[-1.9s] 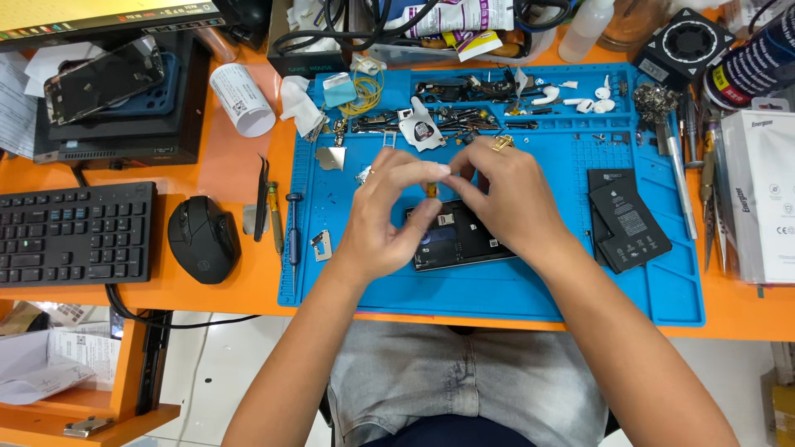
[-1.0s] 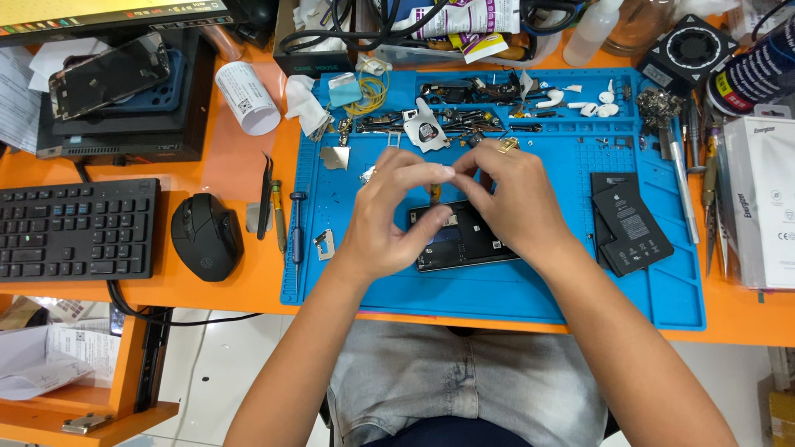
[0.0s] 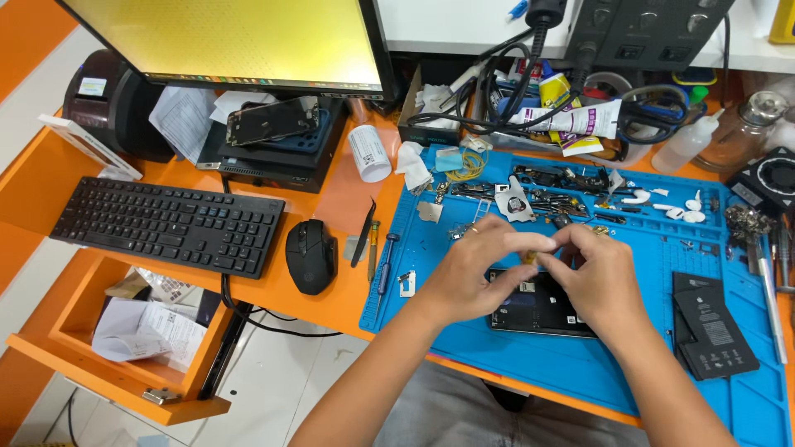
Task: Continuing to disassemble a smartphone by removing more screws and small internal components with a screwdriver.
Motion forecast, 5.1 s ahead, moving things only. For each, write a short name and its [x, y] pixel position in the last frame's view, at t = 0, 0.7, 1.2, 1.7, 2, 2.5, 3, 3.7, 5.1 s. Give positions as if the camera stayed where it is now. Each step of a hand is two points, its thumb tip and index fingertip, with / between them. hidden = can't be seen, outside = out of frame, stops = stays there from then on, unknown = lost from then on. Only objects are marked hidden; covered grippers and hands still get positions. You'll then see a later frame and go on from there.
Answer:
yellow-handled precision screwdriver: [529, 257] [474, 222] [486, 227] [491, 230] [493, 230] [527, 265] [553, 292] hidden hidden
black smartphone with back cover removed: [543, 304] [543, 304] [543, 304] [543, 304] [543, 304] [542, 311] [560, 326] hidden [515, 291]
left hand: [533, 267]/[553, 238] [483, 228]/[458, 199] [492, 235]/[475, 205] [504, 246]/[484, 211] [508, 238]/[494, 211] [536, 273]/[541, 246] [556, 306]/[571, 284] [529, 314]/[563, 260] [490, 232]/[500, 188]
right hand: [541, 257]/[548, 250] [522, 259]/[533, 255] [534, 262]/[542, 263] [535, 261]/[544, 261] [526, 277]/[517, 254] [539, 277]/[523, 272] [542, 289]/[532, 276] [581, 239]/[577, 229] [566, 238]/[547, 235]

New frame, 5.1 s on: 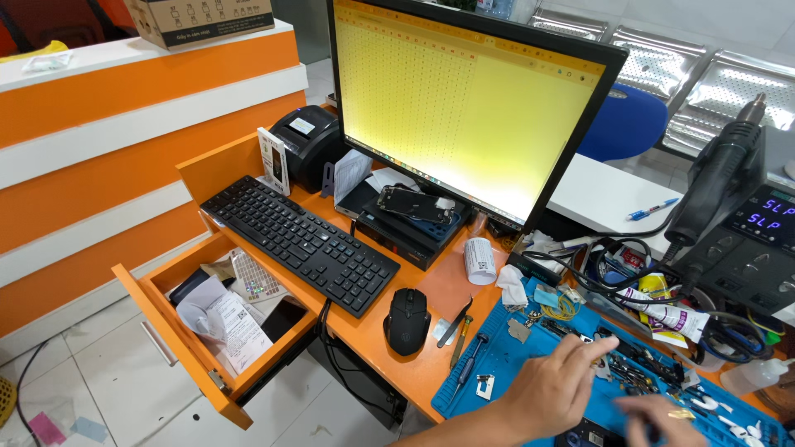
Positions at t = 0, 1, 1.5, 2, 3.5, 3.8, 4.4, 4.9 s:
black computer mouse: [407, 320] [404, 310] [400, 309] [399, 308] stops
left hand: [593, 369]/[613, 337] [591, 388]/[599, 387] [589, 388]/[599, 388] [593, 387]/[603, 393] [595, 389]/[605, 395] [590, 395]/[600, 390] [587, 396]/[596, 393] [589, 390]/[603, 386]
right hand: [629, 412]/[610, 400] [388, 329]/[397, 298] [387, 325]/[394, 295] [385, 323]/[395, 293] [377, 327]/[393, 293] [376, 329]/[391, 292] stops

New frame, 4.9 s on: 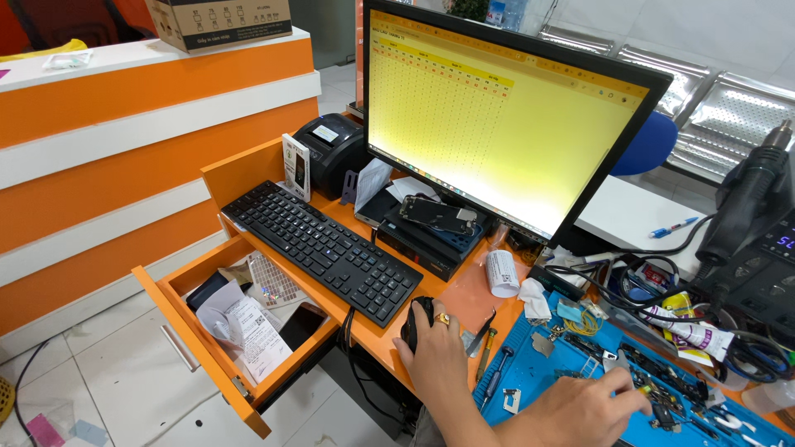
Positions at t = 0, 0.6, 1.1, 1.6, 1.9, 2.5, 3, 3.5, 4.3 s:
yellow-handled precision screwdriver: [643, 391] [618, 372] [600, 357] [576, 337] [580, 349] [561, 381] [513, 355] [551, 368] [612, 385]
black computer mouse: [420, 322] [437, 329] stops
left hand: [630, 412]/[644, 408] [629, 408]/[640, 365] [605, 366]/[597, 337] [581, 339]/[569, 307] [583, 349]/[574, 313] [567, 392]/[562, 351] [521, 366]/[512, 329] [559, 379]/[552, 344] [620, 400]/[629, 369]
right hand: [396, 340]/[418, 301] [556, 407]/[548, 380] [708, 409]/[700, 403] [710, 409]/[715, 414] [689, 416]/[689, 413] [667, 430]/[655, 418] [669, 431]/[662, 422] [646, 438]/[640, 429] outside/[605, 436]

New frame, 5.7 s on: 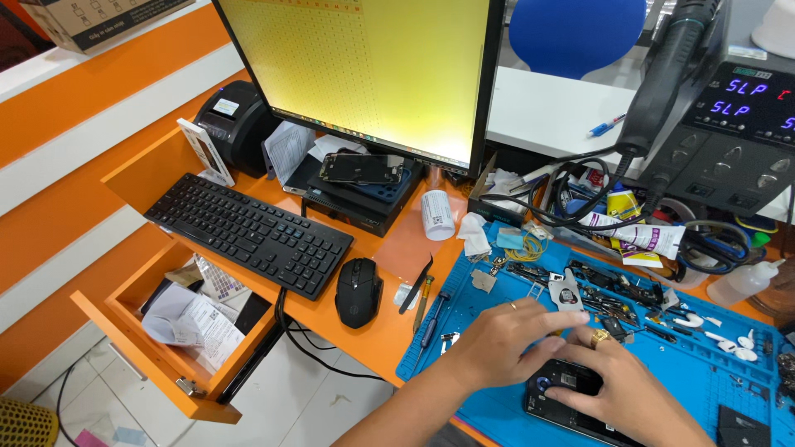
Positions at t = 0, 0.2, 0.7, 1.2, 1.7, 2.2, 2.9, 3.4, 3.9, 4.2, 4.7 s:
yellow-handled precision screwdriver: hidden [555, 327] [528, 297] [508, 288] [534, 314] [542, 322] [546, 330] [540, 313] [513, 288] [518, 293] [542, 318]
left hand: [559, 340]/[583, 315] [555, 334]/[580, 306] [536, 309]/[526, 258] [524, 299]/[516, 293] [543, 328]/[542, 287] [546, 332]/[555, 297] [546, 341]/[558, 308] [539, 324]/[529, 268] [519, 300]/[517, 283] [528, 303]/[523, 281] [546, 334]/[546, 288]
right hand: [549, 390]/[543, 358] [549, 390]/[542, 355] [542, 386]/[543, 350] [556, 362]/[546, 352] [558, 358]/[549, 353] [559, 360]/[550, 354] [561, 359]/[552, 355] [561, 360]/[554, 356] [560, 358]/[551, 356] [588, 367]/[573, 362] [574, 371]/[570, 366]

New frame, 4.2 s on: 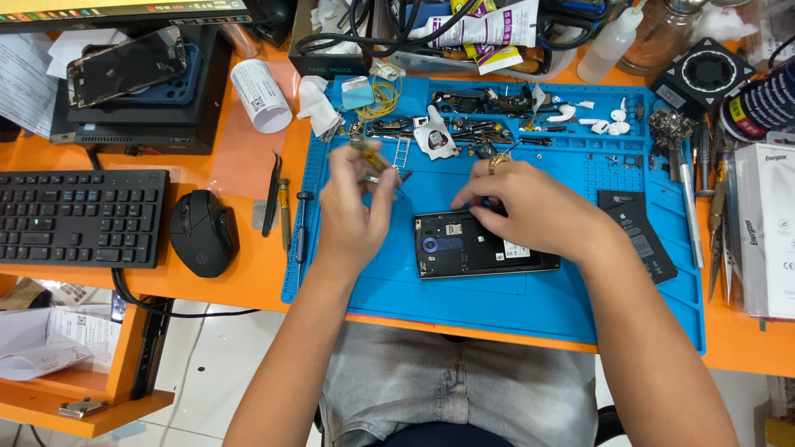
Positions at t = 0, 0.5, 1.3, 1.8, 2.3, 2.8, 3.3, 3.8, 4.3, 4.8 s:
yellow-handled precision screwdriver: [375, 161] [408, 180] [432, 193] [434, 190] [427, 191] [376, 164] [383, 177] [429, 208] [437, 212] [443, 221]
black smartphone with back cover removed: [486, 243] [475, 245] [466, 247] [467, 247] [466, 245] [466, 245] [469, 244] stops
left hand: [390, 169]/[376, 144] [421, 195]/[399, 144] [441, 209]/[447, 167] [431, 201]/[444, 159] [436, 205]/[435, 158] [386, 170]/[379, 155] [397, 183]/[377, 142] [437, 222]/[433, 180] [443, 224]/[443, 186] [453, 231]/[461, 199]
right hand: [474, 210]/[460, 210] [462, 219]/[459, 215] [455, 221]/[454, 217] [458, 221]/[455, 215] [457, 221]/[457, 217] [454, 219]/[453, 216] [459, 218]/[461, 215] stops

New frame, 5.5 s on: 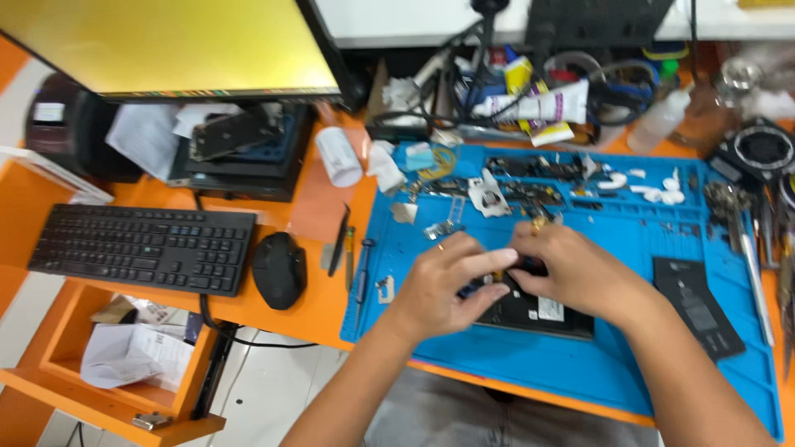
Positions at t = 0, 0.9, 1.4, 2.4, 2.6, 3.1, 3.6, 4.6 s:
yellow-handled precision screwdriver: [496, 276] [504, 277] [438, 227] [442, 258] [445, 258] [476, 276] [470, 266] [469, 264]
left hand: [503, 284]/[514, 254] [506, 289]/[522, 254] [455, 236]/[443, 207] [454, 268]/[429, 229] [457, 269]/[437, 231] [468, 279]/[483, 255] [472, 276]/[478, 246] [468, 279]/[477, 244]

